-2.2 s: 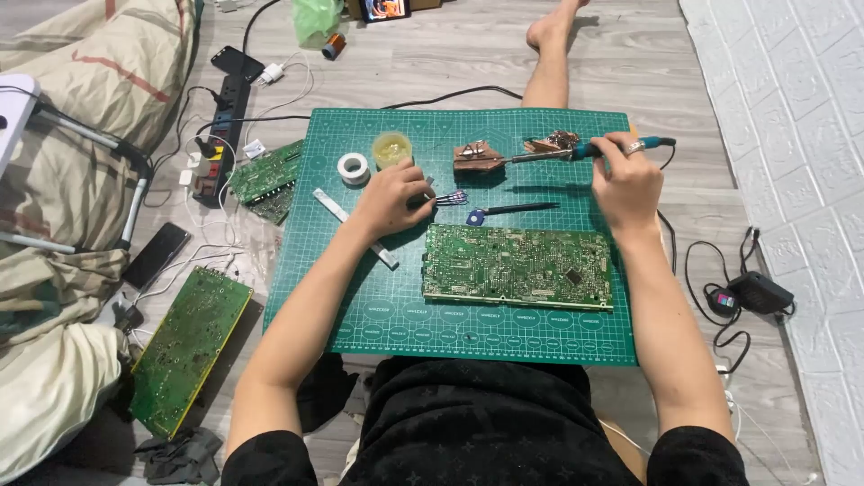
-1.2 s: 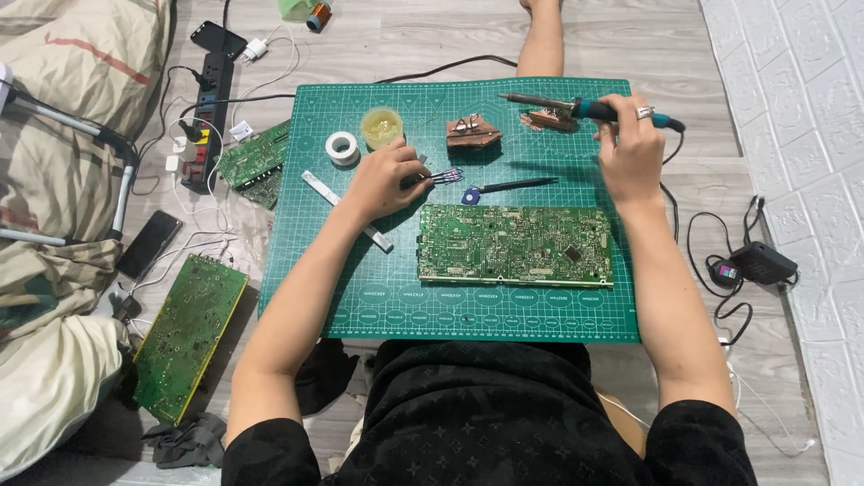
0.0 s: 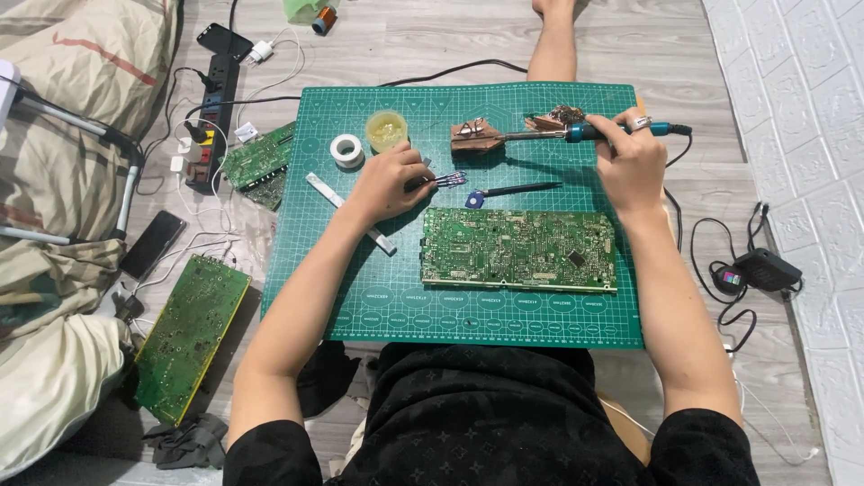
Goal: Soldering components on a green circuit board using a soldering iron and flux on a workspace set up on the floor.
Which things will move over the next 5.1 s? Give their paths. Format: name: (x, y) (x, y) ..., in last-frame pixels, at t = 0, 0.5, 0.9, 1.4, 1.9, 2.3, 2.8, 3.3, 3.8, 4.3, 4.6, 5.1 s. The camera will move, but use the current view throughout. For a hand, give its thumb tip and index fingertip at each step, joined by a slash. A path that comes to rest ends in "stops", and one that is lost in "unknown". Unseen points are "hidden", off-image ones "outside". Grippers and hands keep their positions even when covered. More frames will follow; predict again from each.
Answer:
teal-handled soldering iron: (575, 132) (576, 131) (575, 133) (575, 133) (575, 133) (575, 133) (573, 135) (572, 135) (562, 139) (553, 142) (554, 143) (562, 142)
right hand: (602, 133)/(588, 123) (601, 133)/(588, 120) (602, 135)/(588, 122) (602, 137)/(588, 121) (603, 135)/(589, 121) (603, 137)/(589, 121) (600, 136)/(585, 122) (598, 137)/(584, 121) (588, 144)/(573, 127) (581, 148)/(568, 130) (581, 150)/(569, 131) (591, 151)/(578, 132)

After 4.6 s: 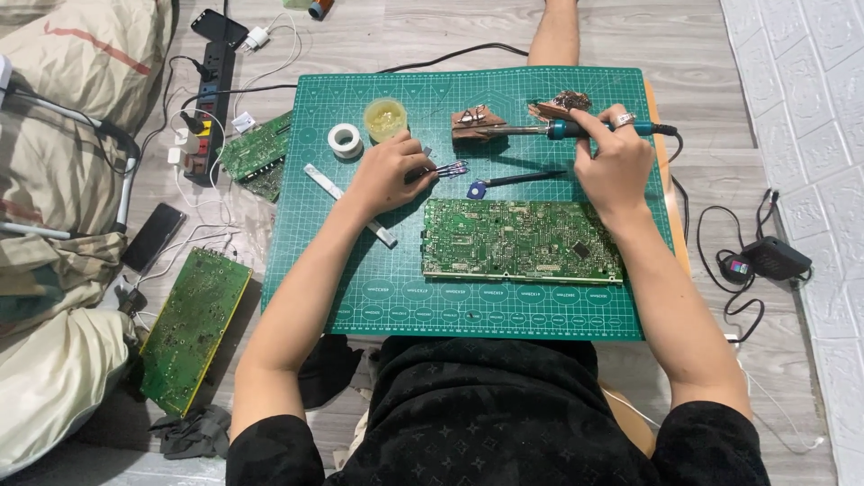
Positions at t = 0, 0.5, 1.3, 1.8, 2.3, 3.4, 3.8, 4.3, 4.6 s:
teal-handled soldering iron: (558, 130) (566, 128) (562, 134) (568, 131) (566, 127) (530, 130) (531, 129) (531, 129) (542, 126)
right hand: (586, 136)/(573, 117) (596, 138)/(582, 118) (588, 143)/(574, 127) (593, 141)/(580, 122) (594, 138)/(582, 117) (558, 121)/(539, 118) (565, 115)/(542, 117) (566, 116)/(544, 115) (579, 117)/(558, 115)

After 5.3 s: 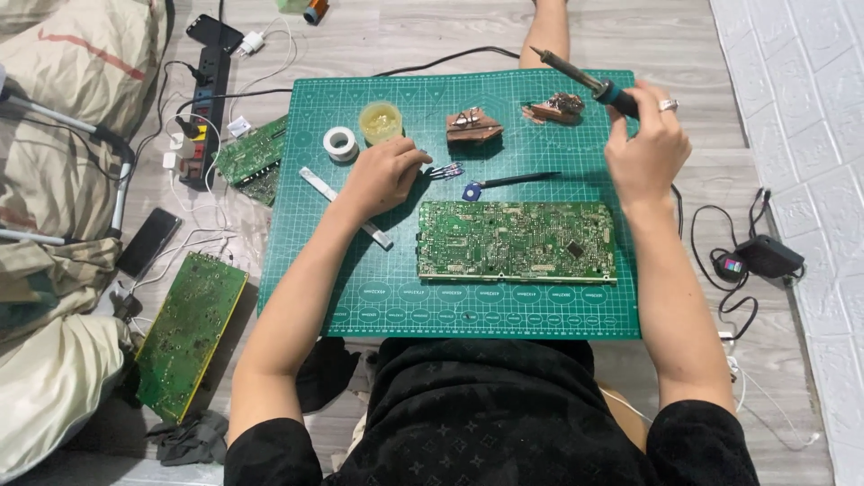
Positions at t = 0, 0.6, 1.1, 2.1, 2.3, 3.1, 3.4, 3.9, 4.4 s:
teal-handled soldering iron: (606, 93) (600, 97) (591, 109) stops
left hand: (413, 166)/(425, 161) (427, 172)/(424, 170) stops
right hand: (619, 105)/(622, 94) (606, 109)/(619, 97) (602, 115)/(606, 102) stops

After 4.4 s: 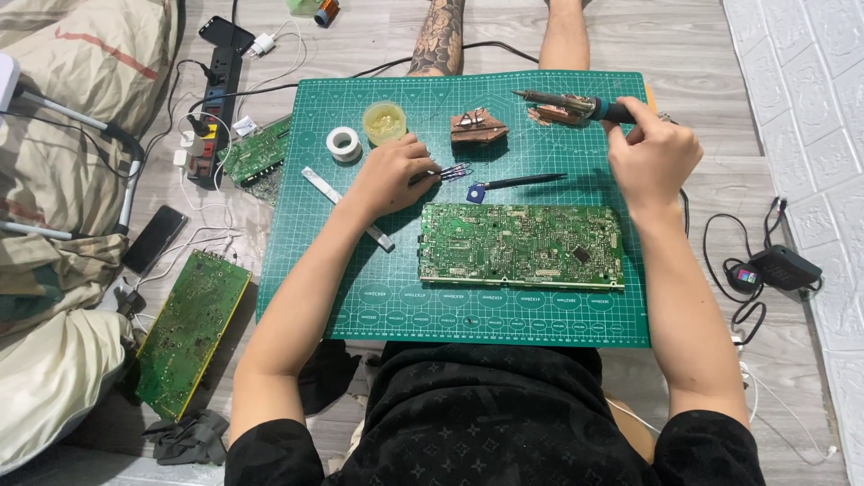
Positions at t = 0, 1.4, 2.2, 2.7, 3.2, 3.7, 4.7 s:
teal-handled soldering iron: (599, 109) (592, 118) (584, 117) stops

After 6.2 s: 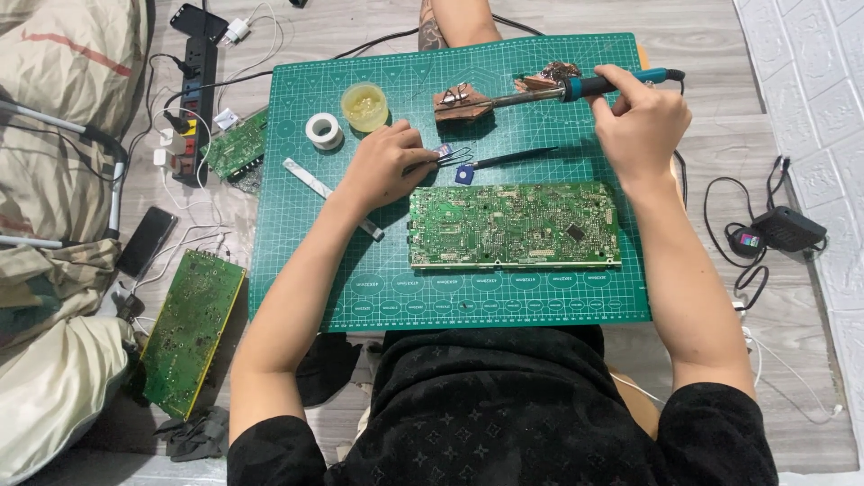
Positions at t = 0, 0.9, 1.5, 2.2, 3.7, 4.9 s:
teal-handled soldering iron: (574, 88) (555, 125) (556, 123) stops
left hand: (431, 165)/(436, 156) (431, 163)/(432, 156) (446, 168)/(428, 180) (440, 167)/(447, 149) (420, 150)/(416, 151) (431, 161)/(422, 158)
right hand: (603, 92)/(598, 67) (584, 105)/(564, 86) (586, 102)/(566, 88) (586, 99)/(570, 86) stops

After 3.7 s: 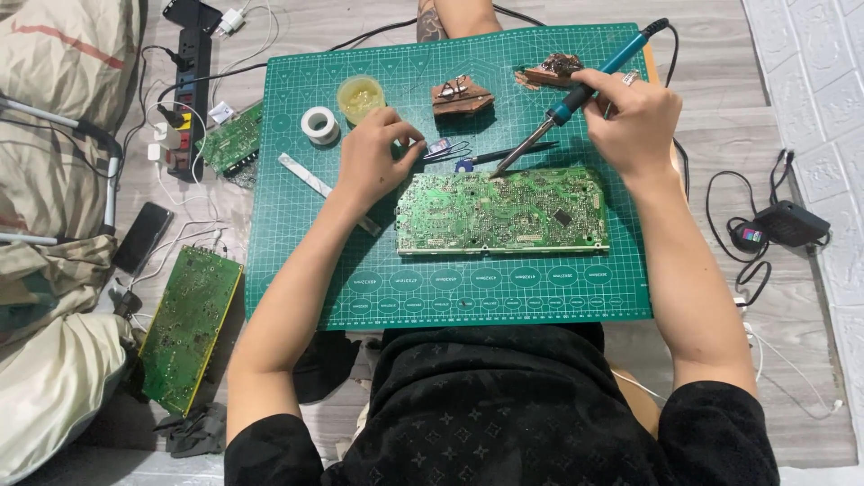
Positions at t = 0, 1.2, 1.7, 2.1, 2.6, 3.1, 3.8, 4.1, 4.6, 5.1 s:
teal-handled soldering iron: (562, 112) (562, 113) (560, 118) (562, 114) (576, 112) (557, 138) (536, 163) (543, 160) (548, 156) (560, 152)
left hand: (419, 143)/(415, 144) (430, 154)/(422, 151) (434, 159)/(426, 158) (431, 163)/(429, 158) stops
right hand: (591, 91)/(576, 75) (591, 94)/(575, 77) (588, 96)/(570, 82) (588, 93)/(575, 76) (606, 95)/(602, 90) (572, 108)/(571, 95) (543, 139)/(554, 108) (543, 132)/(550, 114) (549, 121)/(556, 112) (559, 109)/(564, 108)

